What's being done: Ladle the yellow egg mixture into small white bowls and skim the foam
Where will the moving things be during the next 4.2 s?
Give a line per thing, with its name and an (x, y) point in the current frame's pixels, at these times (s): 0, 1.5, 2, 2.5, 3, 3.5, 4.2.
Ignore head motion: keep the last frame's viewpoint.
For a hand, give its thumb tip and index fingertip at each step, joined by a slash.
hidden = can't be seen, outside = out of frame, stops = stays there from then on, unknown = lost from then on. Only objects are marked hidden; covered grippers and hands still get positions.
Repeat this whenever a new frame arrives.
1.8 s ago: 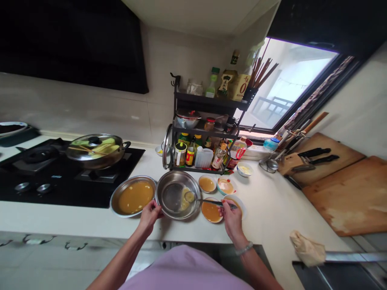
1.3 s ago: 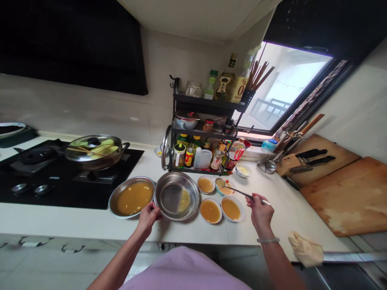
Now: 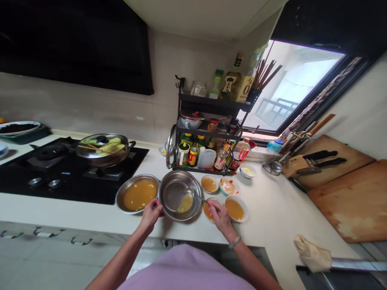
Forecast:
small long-handled metal ladle: (204, 200) (245, 190) (206, 199) (206, 204) (229, 193) (243, 193) (203, 199)
right hand: (211, 204)/(210, 203) (250, 200)/(248, 196) (216, 205)/(210, 203) (217, 201)/(216, 202) (245, 195)/(245, 196) (249, 203)/(246, 199) (211, 209)/(208, 206)

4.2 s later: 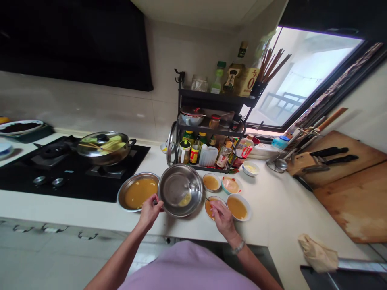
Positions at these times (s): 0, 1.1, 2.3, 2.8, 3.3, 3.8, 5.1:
small long-handled metal ladle: (204, 198) (248, 192) (252, 195) (226, 193) (234, 188) (248, 196) (241, 187)
left hand: (165, 201)/(158, 203) (165, 202)/(157, 206) (170, 209)/(164, 214) (170, 207)/(166, 213) (167, 214)/(167, 214) (167, 210)/(168, 211) (173, 211)/(161, 199)
right hand: (213, 208)/(209, 206) (264, 195)/(264, 197) (266, 197)/(267, 199) (241, 195)/(239, 195) (245, 201)/(242, 196) (260, 197)/(259, 198) (252, 196)/(248, 192)

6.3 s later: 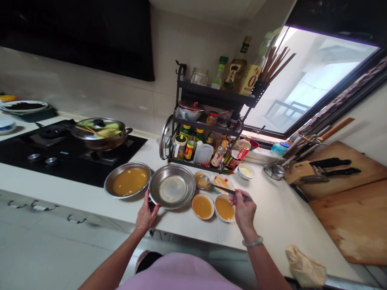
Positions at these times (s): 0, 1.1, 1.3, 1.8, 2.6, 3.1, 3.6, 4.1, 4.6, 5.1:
small long-handled metal ladle: (223, 188) (235, 195) (239, 196) (236, 190) (228, 186) (236, 195) (240, 192) (210, 189) (230, 187) (237, 195)
right hand: (236, 189)/(236, 190) (247, 195)/(248, 198) (253, 196)/(253, 198) (250, 191)/(250, 193) (237, 196)/(234, 192) (250, 197)/(250, 199) (254, 194)/(254, 196) (223, 192)/(221, 191) (238, 196)/(236, 192) (250, 196)/(250, 199)

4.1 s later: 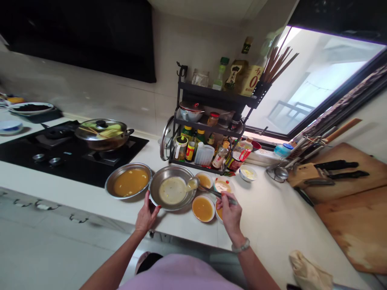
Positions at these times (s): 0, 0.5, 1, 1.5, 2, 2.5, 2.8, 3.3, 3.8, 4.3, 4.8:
small long-handled metal ladle: (210, 191) (231, 189) (238, 198) (242, 195) (212, 191) (224, 189) (239, 196) (240, 197) (236, 193) (204, 195) (237, 197)
right hand: (223, 194)/(222, 193) (239, 199)/(237, 195) (251, 199)/(251, 201) (256, 197)/(256, 199) (227, 192)/(226, 193) (234, 199)/(231, 195) (246, 200)/(245, 198) (254, 199)/(254, 201) (251, 195)/(250, 197) (214, 205)/(210, 201) (244, 200)/(243, 198)

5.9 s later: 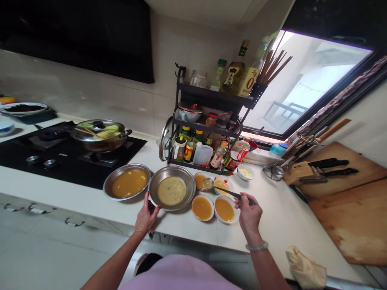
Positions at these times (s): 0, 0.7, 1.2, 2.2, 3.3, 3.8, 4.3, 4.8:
small long-handled metal ladle: (227, 192) (224, 187) (234, 195) (217, 189) (234, 192) (238, 194) (239, 192) (209, 190)
right hand: (242, 192)/(241, 193) (232, 196)/(230, 192) (245, 195)/(244, 197) (232, 189)/(232, 190) (240, 196)/(239, 195) (252, 196)/(252, 198) (254, 193)/(254, 196) (222, 193)/(221, 192)

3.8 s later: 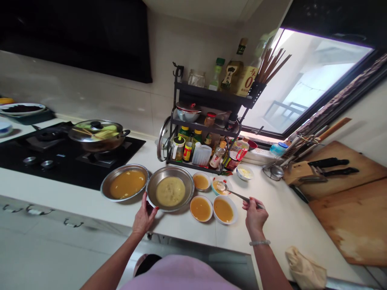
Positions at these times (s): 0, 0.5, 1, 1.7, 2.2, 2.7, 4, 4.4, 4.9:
small long-handled metal ladle: (236, 195) (238, 192) (207, 190) (235, 194) (237, 196) (229, 191) (232, 195) (237, 196) (235, 192)
right hand: (250, 196)/(251, 198) (253, 193)/(253, 196) (220, 194)/(219, 193) (241, 197)/(241, 197) (249, 197)/(250, 199) (244, 193)/(243, 194) (243, 197)/(243, 198) (250, 197)/(250, 199) (249, 194)/(249, 196)

